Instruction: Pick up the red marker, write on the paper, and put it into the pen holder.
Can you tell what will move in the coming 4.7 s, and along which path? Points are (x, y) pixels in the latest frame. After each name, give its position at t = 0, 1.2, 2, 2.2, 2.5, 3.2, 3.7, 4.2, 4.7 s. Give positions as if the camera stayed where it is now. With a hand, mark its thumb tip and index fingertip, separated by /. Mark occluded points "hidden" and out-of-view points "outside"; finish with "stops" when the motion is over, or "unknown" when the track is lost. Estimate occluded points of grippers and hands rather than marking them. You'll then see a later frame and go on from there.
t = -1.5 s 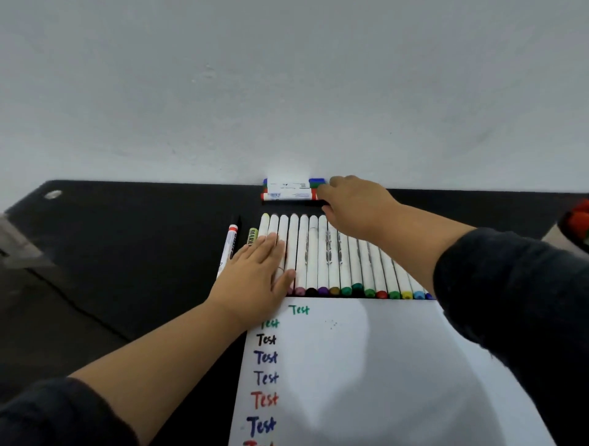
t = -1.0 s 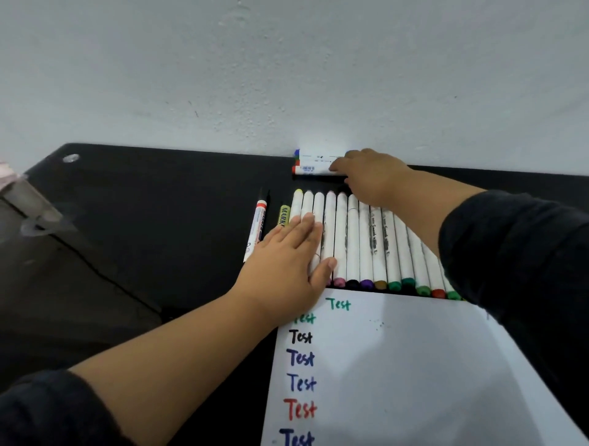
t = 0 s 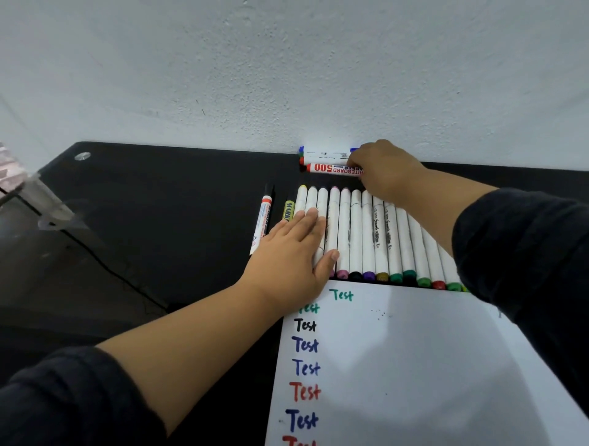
red whiteboard marker with red print: (336, 170) (423, 386) (413, 433) (415, 427) (401, 412) (469, 380) (427, 293) (403, 302) (405, 306)
left hand: (336, 245)/(324, 206) outside/(379, 422) outside/(327, 445) outside/(325, 438) outside/(328, 413) (302, 413)/(292, 363) (288, 330)/(279, 290) (292, 328)/(283, 287) (297, 329)/(288, 289)
right hand: (369, 168)/(350, 161) (390, 316)/(420, 382) (363, 375)/(378, 422) (374, 379)/(381, 424) (372, 366)/(366, 383) (425, 319)/(410, 340) (372, 276)/(389, 295) (354, 278)/(373, 301) (362, 287)/(388, 310)

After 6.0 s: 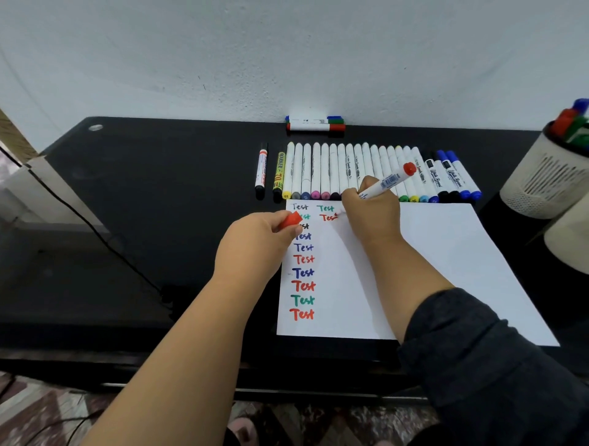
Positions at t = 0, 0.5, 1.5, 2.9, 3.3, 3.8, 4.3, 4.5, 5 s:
red whiteboard marker with red print: (377, 189) (398, 178) (382, 210) (385, 211) (443, 205) outside outside outside outside
left hand: (299, 220)/(287, 202) (310, 228)/(298, 212) (333, 246)/(325, 226) (333, 242)/(335, 238) (378, 219)/(367, 215) (464, 164)/(429, 147) (432, 201)/(409, 171) stops
right hand: (354, 194)/(365, 199) (358, 182)/(368, 189) (337, 195)/(351, 212) (360, 191)/(352, 212) (405, 207)/(391, 179) (577, 148)/(562, 124) outside outside (573, 129)/(581, 114)

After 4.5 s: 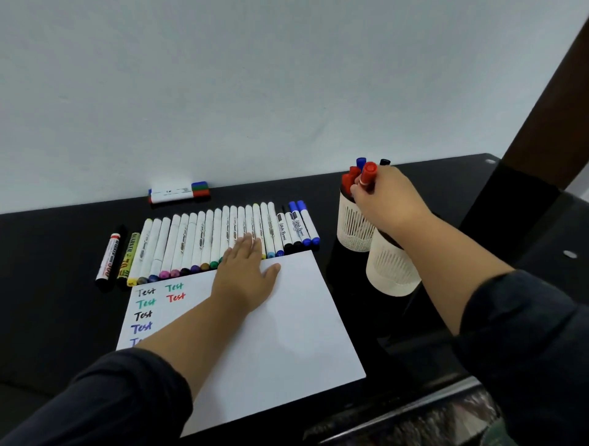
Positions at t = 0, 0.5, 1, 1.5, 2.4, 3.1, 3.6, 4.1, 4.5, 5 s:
red whiteboard marker with red print: (365, 180) (355, 178) (356, 180) hidden hidden hidden hidden (353, 174) stops
red whiteboard marker with black print: (179, 196) (179, 196) (179, 196) (179, 196) (179, 196) (177, 201) (187, 199) (165, 215) (125, 252) (182, 300)
left hand: (274, 258)/(255, 231) (273, 258)/(255, 230) (273, 258)/(255, 230) (242, 244)/(223, 217) (176, 246)/(164, 220) (177, 248)/(165, 223) (173, 249)/(163, 229) (179, 257)/(172, 245) (130, 312)/(136, 314) (151, 353)/(157, 337)
right hand: (357, 183)/(361, 196) (350, 186)/(356, 172) (350, 181)/(352, 168) (321, 164)/(326, 161) (186, 192)/(183, 186) (193, 198)/(180, 200) (196, 205)/(185, 195) (157, 221)/(159, 222) (109, 262)/(112, 268) (144, 304)/(153, 319)

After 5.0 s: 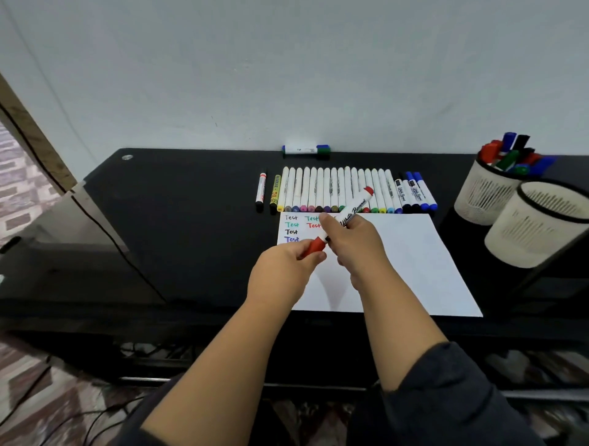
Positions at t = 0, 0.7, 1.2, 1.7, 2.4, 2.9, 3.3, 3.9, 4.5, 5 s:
red whiteboard marker with black print: (343, 218) (341, 224) (337, 224) (330, 224) (322, 228) (313, 228) (340, 219) (347, 209) (340, 216) (338, 217)
left hand: (323, 247)/(320, 241) (320, 251)/(322, 251) (313, 249)/(314, 252) (306, 250)/(307, 253) (301, 253)/(299, 258) (292, 252)/(294, 258) (275, 253)/(280, 258) (285, 220)/(281, 208) stops
right hand: (321, 212)/(324, 225) (327, 225)/(335, 233) (323, 226)/(326, 231) (315, 225)/(321, 232) (307, 228)/(308, 235) (299, 228)/(297, 235) (324, 221)/(324, 225) (325, 204)/(333, 211) (317, 210)/(329, 219) (318, 214)/(330, 222)

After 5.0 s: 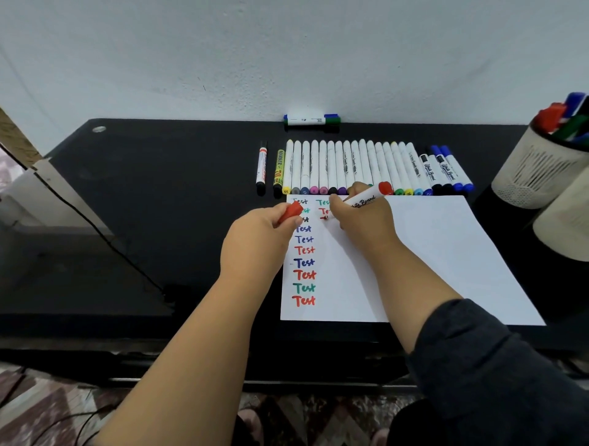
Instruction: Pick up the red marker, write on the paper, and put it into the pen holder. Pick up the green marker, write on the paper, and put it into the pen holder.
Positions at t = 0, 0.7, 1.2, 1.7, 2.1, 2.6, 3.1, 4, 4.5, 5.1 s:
red whiteboard marker with black print: (359, 200) (366, 199) (369, 198) (386, 188) (376, 191) (362, 197) (357, 203) (411, 172) (576, 123) (582, 113)
left hand: (295, 210)/(284, 192) (298, 212)/(286, 194) (299, 215)/(291, 197) (307, 223)/(295, 204) (323, 229)/(316, 209) (328, 231)/(320, 215) (321, 232)/(318, 219) (381, 192)/(372, 182) (489, 139)/(462, 121) (435, 189)/(418, 161)
right hand: (335, 197)/(352, 207) (346, 200)/(359, 205) (351, 199)/(364, 206) (356, 189)/(374, 194) (338, 188)/(361, 197) (339, 186)/(337, 189) (338, 191)/(333, 196) (410, 186)/(400, 154) (568, 116)/(559, 102) (566, 118)/(570, 130)

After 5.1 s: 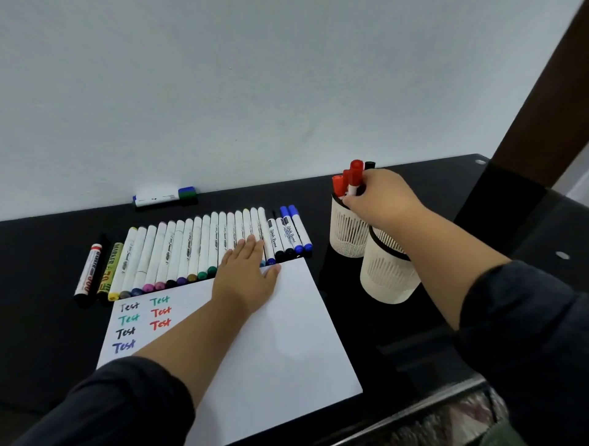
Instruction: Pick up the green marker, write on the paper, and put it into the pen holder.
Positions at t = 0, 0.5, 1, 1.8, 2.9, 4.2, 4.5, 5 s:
green whiteboard marker: (164, 199) (164, 199) (164, 199) (164, 199) (164, 199) (167, 219) (134, 241) (131, 319)
left hand: (274, 258)/(259, 231) (274, 258)/(259, 230) (274, 258)/(259, 231) (252, 240)/(237, 222) (157, 250)/(146, 224) (160, 250)/(151, 236) (142, 290)/(156, 285) (96, 385)/(106, 362)
right hand: (344, 190)/(351, 198) (343, 181)/(353, 173) (348, 181)/(351, 168) (318, 170)/(329, 168) (161, 203)/(156, 191) (159, 222)/(156, 213) (110, 245)/(121, 239) (118, 325)/(112, 331)

